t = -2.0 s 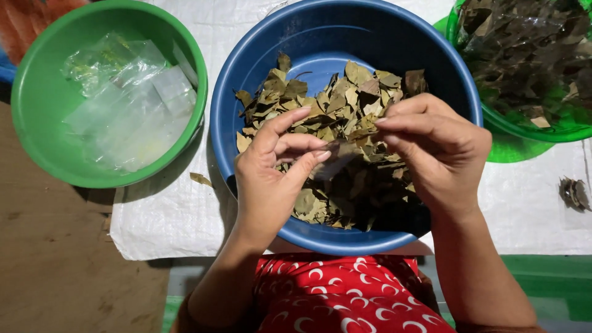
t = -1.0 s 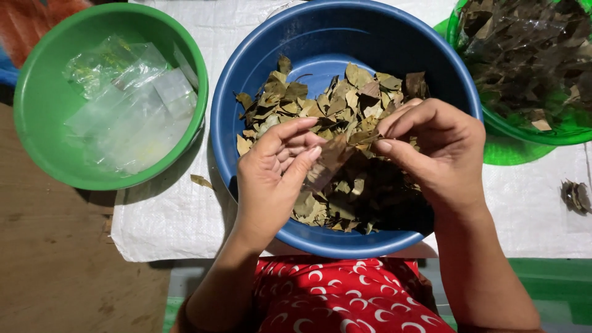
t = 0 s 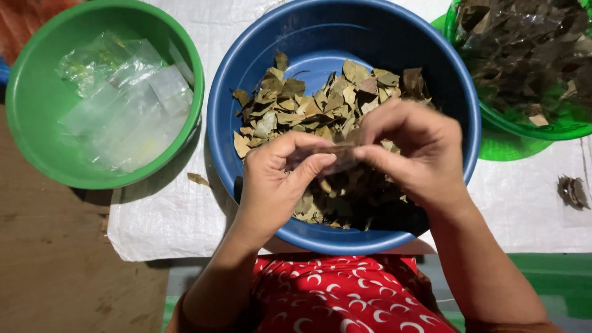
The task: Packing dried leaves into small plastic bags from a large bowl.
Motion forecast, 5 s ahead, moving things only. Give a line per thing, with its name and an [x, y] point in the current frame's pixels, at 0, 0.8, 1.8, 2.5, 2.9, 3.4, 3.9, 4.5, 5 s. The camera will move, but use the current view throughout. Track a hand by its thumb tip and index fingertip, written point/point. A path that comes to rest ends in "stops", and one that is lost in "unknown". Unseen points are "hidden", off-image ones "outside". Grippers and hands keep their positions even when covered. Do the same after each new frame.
small clear plastic bag: [339, 157] [316, 143] [306, 141] [309, 148] [301, 141] [308, 147] [305, 140] [308, 143] [309, 143]
small brown dried leaf: hidden hidden hidden hidden hidden hidden hidden [350, 114] [330, 119]
left hand: [332, 158]/[331, 147] [298, 135]/[300, 132] [289, 129]/[299, 142] [292, 137]/[300, 132] [317, 150]/[304, 127] [299, 140]/[291, 137] [318, 153]/[305, 126] [297, 140]/[297, 135] [298, 141]/[300, 135]
right hand: [352, 151]/[365, 144] [364, 140]/[364, 134] [342, 121]/[359, 119] [336, 146]/[343, 142] [333, 133]/[336, 129] [344, 134]/[353, 140] [345, 124]/[351, 125] [361, 115]/[377, 124] [349, 122]/[361, 129]

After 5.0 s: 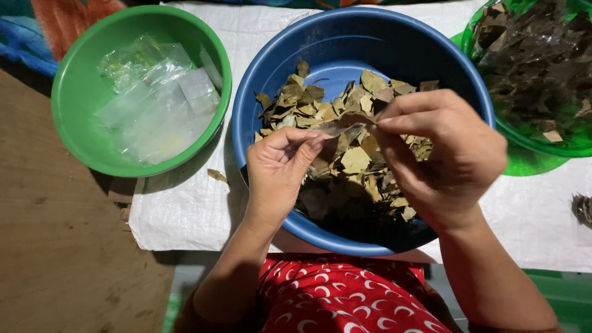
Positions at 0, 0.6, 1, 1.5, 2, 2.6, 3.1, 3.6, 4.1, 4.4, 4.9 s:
small clear plastic bag: [331, 143] [335, 147] [328, 149] [335, 144] [334, 143] [335, 148] [340, 152] [332, 148] [333, 154] stops
small brown dried leaf: [356, 119] [348, 139] hidden hidden hidden hidden hidden hidden hidden hidden hidden
large olive dried leaf: hidden hidden hidden hidden [380, 128] [373, 121] [369, 138] [380, 108] [348, 117] [358, 122] [354, 128]
left hand: [321, 141]/[323, 136] [332, 148]/[331, 135] [344, 159]/[334, 134] [329, 148]/[328, 141] [325, 140]/[330, 136] [335, 150]/[330, 142] [325, 146]/[329, 137] [319, 141]/[303, 169] [328, 149]/[339, 161] [326, 147]/[338, 149] [344, 160]/[333, 139]
right hand: [374, 123]/[385, 130] [361, 142]/[367, 134] [354, 146]/[352, 141] [361, 144]/[357, 129] [382, 130]/[379, 117] [379, 127]/[392, 119] [375, 146]/[383, 143] [388, 111]/[404, 102] [361, 114]/[371, 111] [370, 125]/[378, 116] [365, 140]/[374, 128]

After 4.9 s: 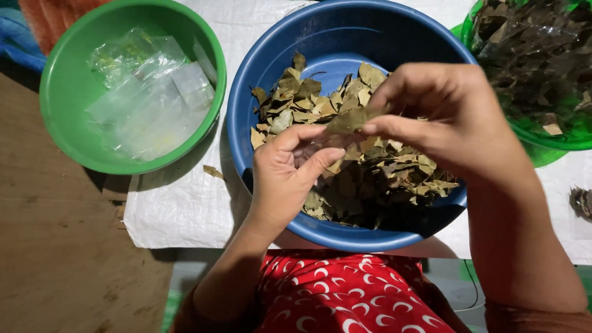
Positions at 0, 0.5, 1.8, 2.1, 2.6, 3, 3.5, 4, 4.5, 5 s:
small clear plastic bag: [331, 148] [330, 154] [338, 145] [330, 144] [335, 150] [342, 159] [333, 152] [335, 155] [342, 163] [323, 163]
large olive dried leaf: [352, 121] [332, 151] hidden hidden hidden hidden hidden hidden hidden hidden
brown dried leaf: hidden hidden hidden hidden [372, 130] [351, 142] hidden hidden hidden hidden
brown dried leaf: hidden hidden hidden hidden hidden hidden [373, 110] [357, 115] [351, 149] hidden
left hand: [341, 154]/[330, 133] [352, 164]/[318, 101] [330, 143]/[326, 138] [324, 135]/[321, 118] [329, 139]/[327, 135] [337, 150]/[332, 136] [330, 145]/[321, 129] [323, 146]/[323, 138] [337, 156]/[334, 149] [333, 155]/[314, 133]
right hand: [363, 133]/[372, 120] [357, 154]/[328, 142] [384, 137]/[370, 115] [378, 142]/[359, 131] [382, 114]/[374, 110] [366, 139]/[354, 129] [388, 107]/[388, 102] [372, 114]/[380, 98] [362, 149]/[363, 143] [330, 175]/[326, 150]

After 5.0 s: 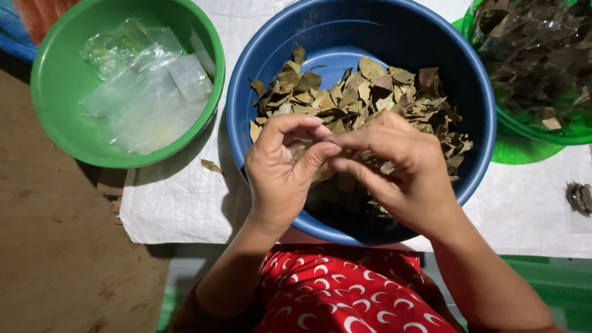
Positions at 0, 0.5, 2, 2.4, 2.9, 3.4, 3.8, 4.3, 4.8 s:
small clear plastic bag: [326, 155] [333, 139] [355, 152] [350, 150] [342, 152] [354, 154] [575, 105] [535, 86] hidden
left hand: [335, 147]/[317, 125] [325, 136]/[320, 131] [348, 150]/[353, 135] [339, 143]/[346, 131] [337, 140]/[342, 131] [345, 152]/[347, 142] [326, 172]/[320, 148] [325, 165]/[324, 157] [327, 163]/[326, 162]
right hand: [333, 167]/[329, 142] [367, 123]/[360, 103] [403, 124]/[400, 119] [373, 121]/[388, 121] [355, 150]/[336, 168] [350, 161]/[350, 139] outside [539, 101]/[532, 100] [477, 114]/[471, 86]

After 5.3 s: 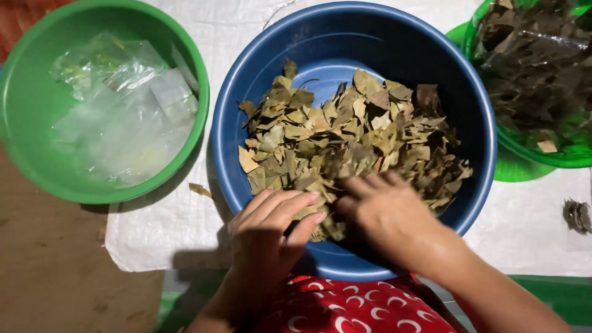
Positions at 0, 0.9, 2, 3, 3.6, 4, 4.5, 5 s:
small clear plastic bag: [185, 68] [185, 68] [303, 164] [321, 180] [356, 148] [367, 165] [365, 187] [345, 174]
thin pale dried leaf: hidden hidden hidden hidden [423, 131] [404, 152] [383, 173] hidden
left hand: [320, 208]/[317, 196] [177, 99]/[159, 71] [290, 151]/[311, 139] [327, 192]/[325, 190] [345, 160]/[344, 155] [342, 172]/[347, 172] [350, 186]/[355, 174] [339, 172]/[337, 174]
right hand: [360, 224]/[340, 210] [361, 201]/[357, 191] [373, 206]/[368, 157] [359, 168]/[353, 164] [424, 134]/[443, 120] [421, 147]/[426, 141] [388, 185]/[384, 178] [391, 178]/[395, 155]

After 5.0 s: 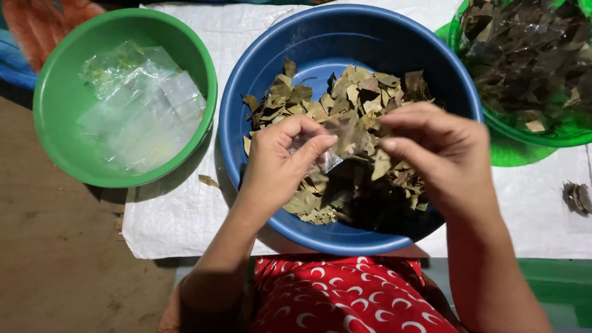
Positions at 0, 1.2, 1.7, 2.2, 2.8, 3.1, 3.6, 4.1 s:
small clear plastic bag: [339, 143] [334, 137] [336, 144] [342, 157] [326, 148] [325, 141] [314, 135] [321, 144]
long olive dried leaf: hidden [373, 104] [359, 122] [340, 139] [339, 125] [342, 124] hidden hidden
left hand: [333, 141]/[331, 144] [318, 144]/[322, 137] [319, 152]/[326, 144] [330, 152]/[337, 144] [327, 142]/[323, 131] [327, 145]/[323, 131] [300, 147]/[290, 117] [301, 147]/[301, 140]
right hand: [380, 145]/[382, 122] [367, 91]/[419, 86] [354, 131]/[386, 86] [333, 136]/[360, 123] [336, 157]/[345, 101] [346, 140]/[351, 88] [328, 187]/[309, 164] [376, 146]/[365, 130]

